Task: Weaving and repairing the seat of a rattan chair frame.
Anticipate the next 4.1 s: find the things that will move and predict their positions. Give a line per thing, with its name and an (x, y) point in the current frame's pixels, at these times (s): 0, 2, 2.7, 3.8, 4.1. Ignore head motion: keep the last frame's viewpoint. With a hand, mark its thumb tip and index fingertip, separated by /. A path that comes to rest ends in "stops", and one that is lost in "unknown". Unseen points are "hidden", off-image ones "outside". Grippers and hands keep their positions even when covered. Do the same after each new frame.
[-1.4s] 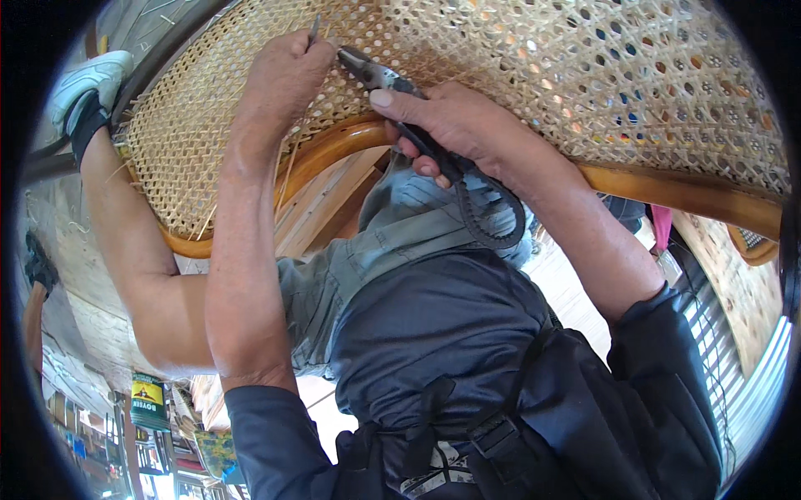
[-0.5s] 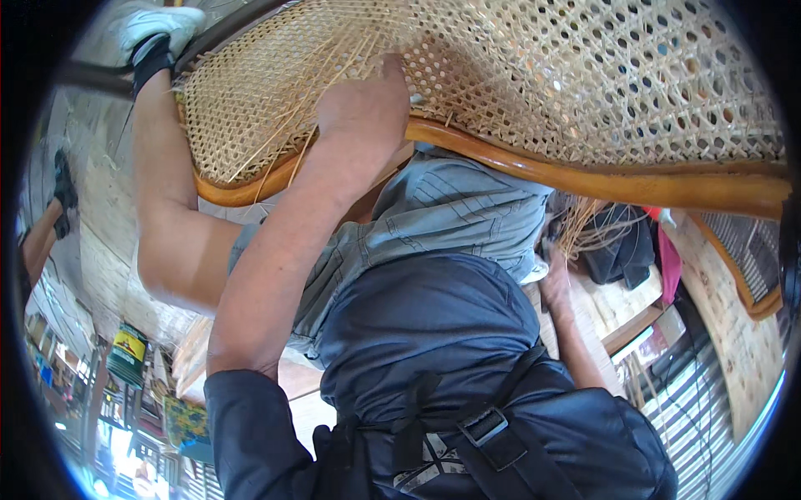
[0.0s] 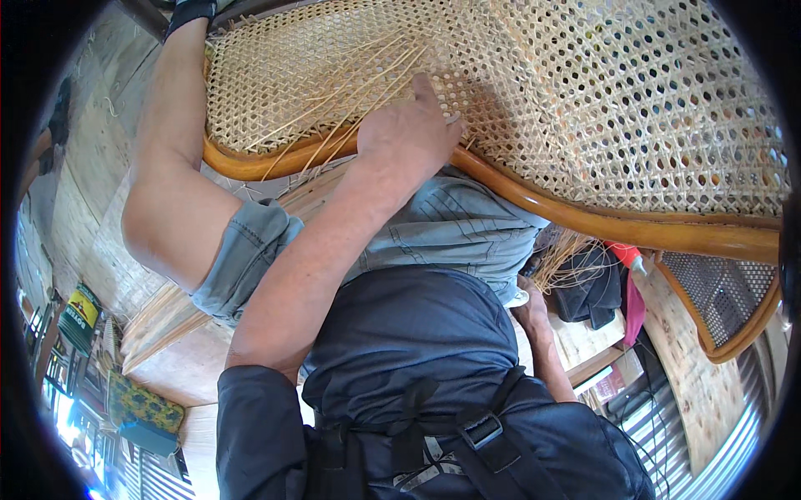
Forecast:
left hand: (444, 123)/(410, 85) (421, 142)/(429, 134) (408, 144)/(419, 141) (403, 134)/(419, 135) unknown
right hand: (508, 291)/(502, 276) (476, 116)/(466, 100) (462, 76)/(467, 78) (457, 63)/(468, 62) (418, 153)/(427, 154)

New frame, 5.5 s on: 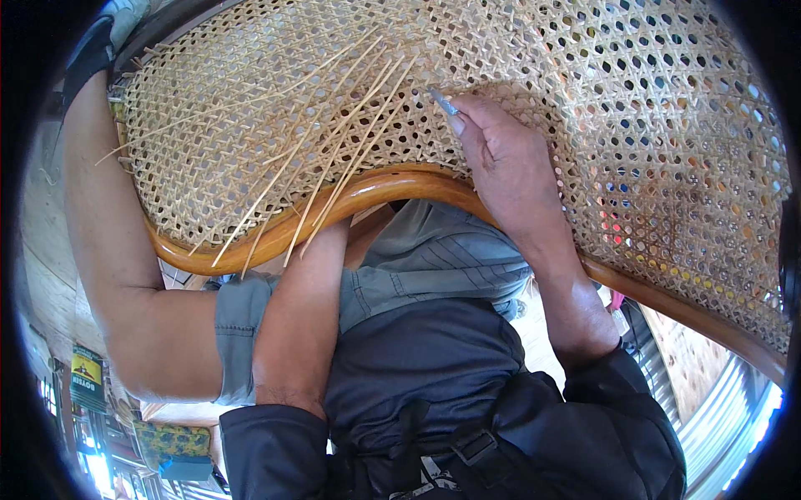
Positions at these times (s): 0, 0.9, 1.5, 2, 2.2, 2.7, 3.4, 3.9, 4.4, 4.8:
small metal blade tool: (444, 104) (451, 105) (423, 136) (447, 110) (439, 104) (403, 187) (355, 155) (304, 125) hidden hidden
thin rattan strand: (354, 165) (354, 165) (354, 165) (354, 165) (354, 165) (354, 165) (332, 137) (345, 113) (345, 109) (346, 117)
left hand: (335, 166)/(368, 159) (281, 193)/(314, 187) (335, 127)/(360, 120) (322, 122)/(357, 107) (325, 126)/(358, 112) (380, 194)/(407, 186) (379, 243)/(385, 234) (312, 131)/(340, 148) (330, 114)/(305, 107) (347, 101)/(343, 114)
right hand: (458, 120)/(457, 103) (459, 131)/(458, 116) (440, 147)/(449, 153) (466, 127)/(467, 130) (459, 120)/(464, 123) (420, 215)/(422, 194) (391, 61)/(386, 52) (348, 76)/(337, 65) (405, 80)/(408, 63) (422, 69)/(418, 54)

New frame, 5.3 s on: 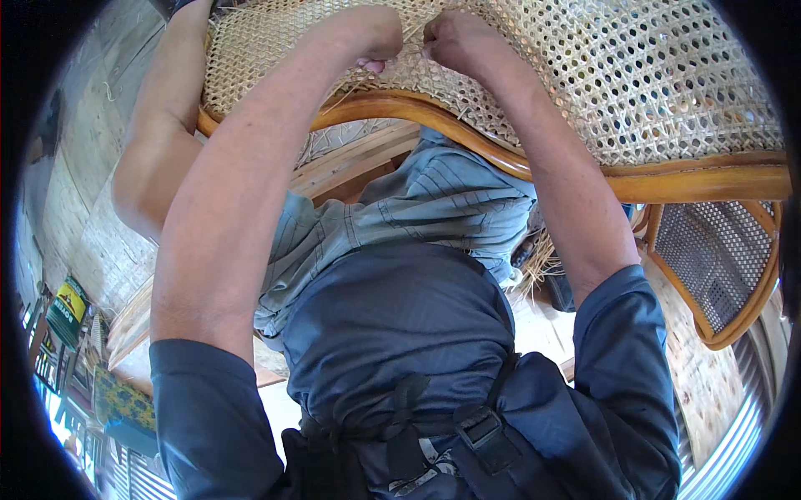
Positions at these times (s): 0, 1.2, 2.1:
left hand: (366, 53)/(362, 62) (379, 59)/(369, 62) (387, 57)/(387, 52)

